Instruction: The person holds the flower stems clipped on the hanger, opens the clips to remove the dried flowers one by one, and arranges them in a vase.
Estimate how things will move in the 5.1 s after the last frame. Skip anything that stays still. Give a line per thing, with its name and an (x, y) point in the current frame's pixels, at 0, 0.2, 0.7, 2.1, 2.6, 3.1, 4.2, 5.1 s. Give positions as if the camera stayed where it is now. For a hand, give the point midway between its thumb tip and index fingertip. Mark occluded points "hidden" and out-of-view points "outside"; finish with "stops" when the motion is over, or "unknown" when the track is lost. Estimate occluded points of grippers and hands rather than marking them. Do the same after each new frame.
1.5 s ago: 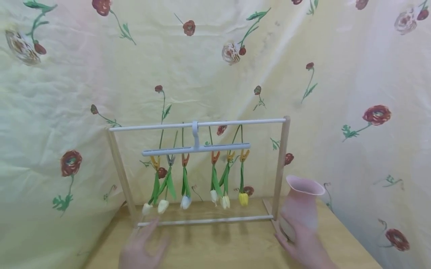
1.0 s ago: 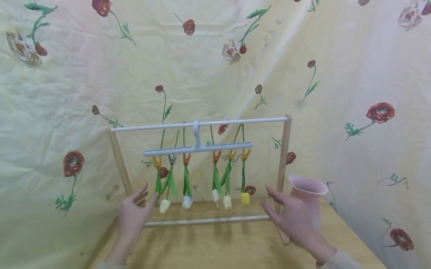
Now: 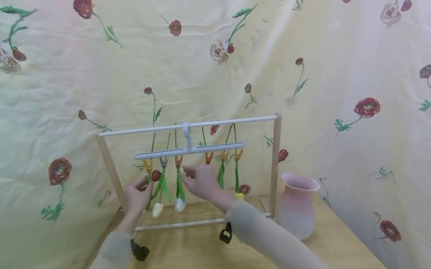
white tulip with green stem: (150, 187) (150, 186) (151, 187) (141, 216) (154, 241) outside (184, 255) (186, 248)
left hand: (156, 179) (156, 179) (158, 180) (150, 209) unknown
right hand: (187, 172) (173, 170) (162, 168) (157, 169) (157, 171) (157, 170) (168, 165) (196, 189)

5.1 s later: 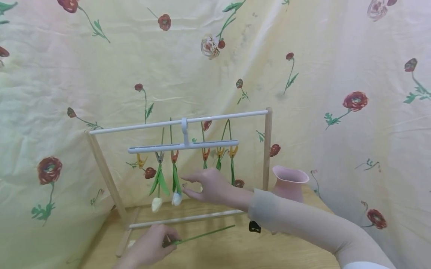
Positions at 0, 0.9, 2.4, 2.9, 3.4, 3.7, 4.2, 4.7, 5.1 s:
white tulip with green stem: (178, 242) (179, 240) (182, 237) (193, 223) (214, 165) (243, 129) (277, 115) (291, 119) (289, 125)
left hand: (185, 248) (186, 246) (187, 244) (182, 233) (181, 226) (173, 216) (151, 192) (153, 184) (159, 180)
right hand: (188, 184) (204, 233) (221, 226) (238, 209) (256, 174) (274, 154) (293, 143) (298, 147) (297, 151)

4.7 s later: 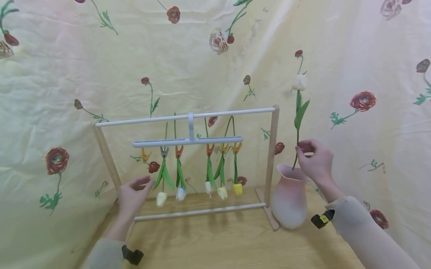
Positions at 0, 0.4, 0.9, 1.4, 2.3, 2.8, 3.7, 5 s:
white tulip with green stem: (298, 118) (296, 123) (288, 130) (289, 139) (285, 168) stops
left hand: (158, 178) (164, 175) (169, 175) stops
right hand: (305, 146) (303, 150) (299, 157) (297, 163) (298, 165) (297, 159) (275, 156) (243, 160)

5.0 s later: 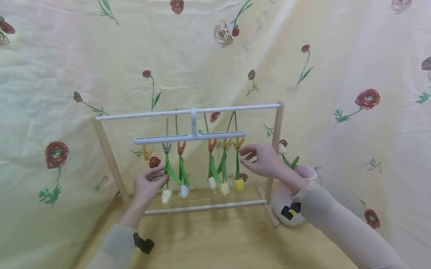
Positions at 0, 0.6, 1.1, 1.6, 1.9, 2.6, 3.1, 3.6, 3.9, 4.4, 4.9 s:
cream tulip with spread leaves: (168, 170) (168, 170) (169, 171) (170, 171) (170, 170) (171, 171) (170, 172) (173, 173) (173, 173) (173, 175) (169, 182)
left hand: (173, 172) (174, 173) (175, 173) (176, 174) (176, 173) (176, 173) (177, 174) (179, 175) (179, 175) (179, 178) (173, 185)
right hand: (247, 157) (234, 158) (226, 158) (215, 159) (206, 157) (185, 157) (181, 157) (178, 156) stops

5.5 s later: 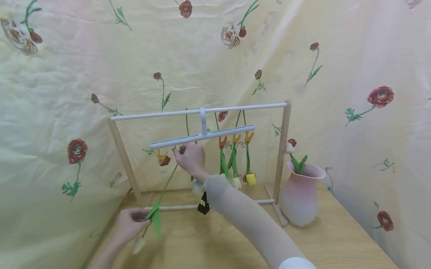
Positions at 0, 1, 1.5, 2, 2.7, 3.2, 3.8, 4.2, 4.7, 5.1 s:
cream tulip with spread leaves: (155, 211) (179, 235) (186, 227) (188, 221) (196, 217) (197, 216) (202, 210) (211, 193) (236, 152) (270, 121)
gray clip: (179, 149) (174, 146) (173, 142) stops
left hand: (158, 218) (181, 239) (189, 231) (192, 223) (200, 220) (201, 218) (202, 211) (201, 200) (189, 180) (188, 174)
right hand: (183, 154) (184, 146) (183, 159) (211, 199) (220, 217) (221, 216) (228, 207) (239, 192) (263, 158) (289, 132)

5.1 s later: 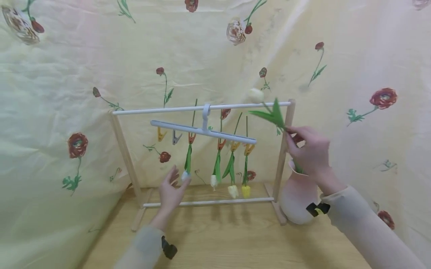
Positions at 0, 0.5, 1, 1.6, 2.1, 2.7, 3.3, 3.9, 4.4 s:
cream tulip with spread leaves: (276, 120) (307, 119) (306, 131) (302, 145) (300, 148) (301, 166) stops
left hand: (189, 172) (197, 171) (198, 172) (199, 172) stops
right hand: (294, 131) (317, 128) (315, 141) (311, 157) (309, 163) (312, 165) (305, 136) (259, 138) (228, 145)

